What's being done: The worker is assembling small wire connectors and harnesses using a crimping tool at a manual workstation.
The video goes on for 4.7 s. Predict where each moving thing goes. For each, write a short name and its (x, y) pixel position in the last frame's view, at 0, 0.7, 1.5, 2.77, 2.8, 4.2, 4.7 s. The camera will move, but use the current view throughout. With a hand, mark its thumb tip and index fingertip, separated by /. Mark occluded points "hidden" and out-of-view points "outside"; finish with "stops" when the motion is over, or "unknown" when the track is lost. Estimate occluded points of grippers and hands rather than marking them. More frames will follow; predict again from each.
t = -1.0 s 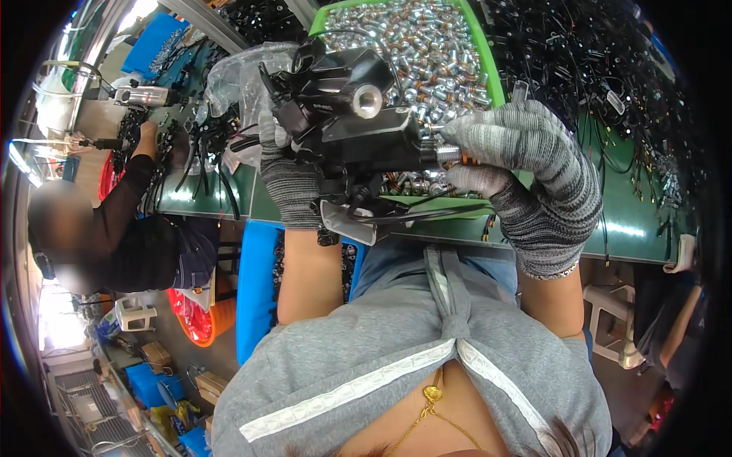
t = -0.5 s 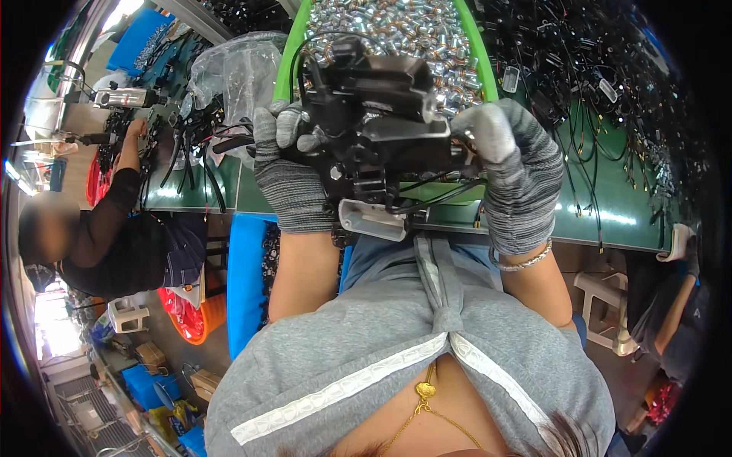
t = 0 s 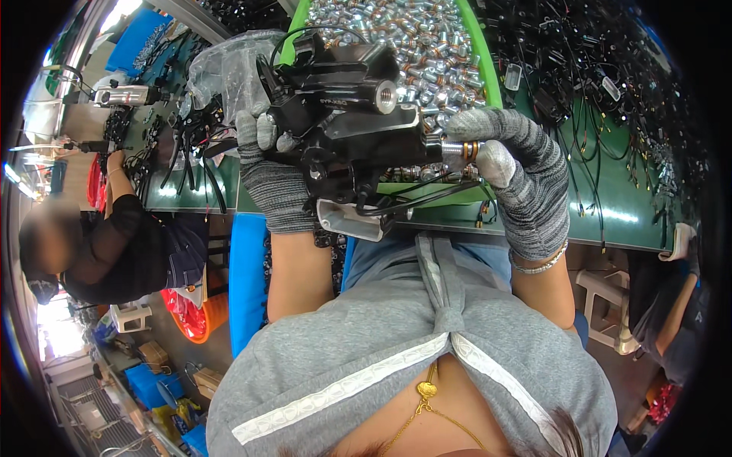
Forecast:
pair of black brake lever assemblies with cables: (341, 128) (341, 130) (344, 131) (353, 137) (351, 136) (335, 130) (350, 133)
silver barrel adjuster with orange ring: hidden hidden hidden hidden hidden (428, 110) (448, 123)
left hand: (227, 127)/(249, 116) (224, 134)/(248, 116) (230, 129)/(250, 135) (231, 130)/(253, 132) (230, 131)/(251, 141) (218, 134)/(237, 137) (227, 128)/(244, 136)
right hand: (467, 157)/(468, 120) (458, 172)/(464, 140) (457, 150)/(456, 133) (464, 155)/(453, 141) (463, 158)/(450, 144) (432, 135)/(433, 94) (446, 138)/(449, 104)

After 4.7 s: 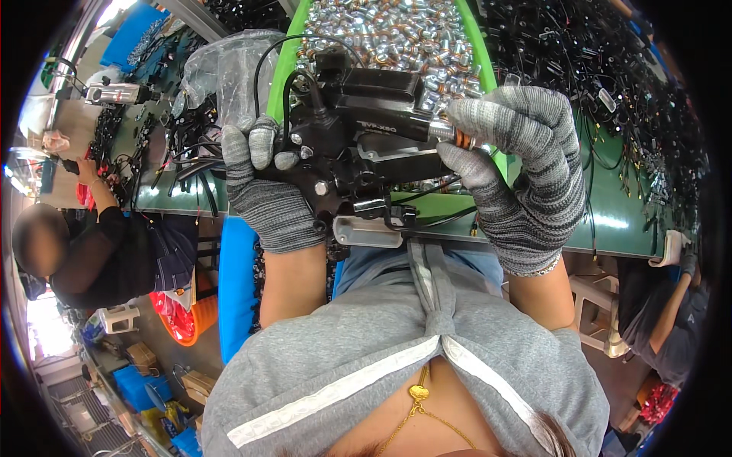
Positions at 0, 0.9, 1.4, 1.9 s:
pair of black brake lever assemblies with cables: (349, 141) (346, 140) (342, 135) (304, 126)
silver barrel adjuster with orange ring: (454, 136) (450, 138) (449, 119) (377, 82)
left hand: (221, 132)/(238, 141) (212, 138)/(235, 159) (212, 134)/(229, 139) (192, 137)/(211, 148)
right hand: (451, 150)/(458, 117) (441, 184)/(464, 104) (446, 158)/(471, 103) (568, 88)/(553, 61)

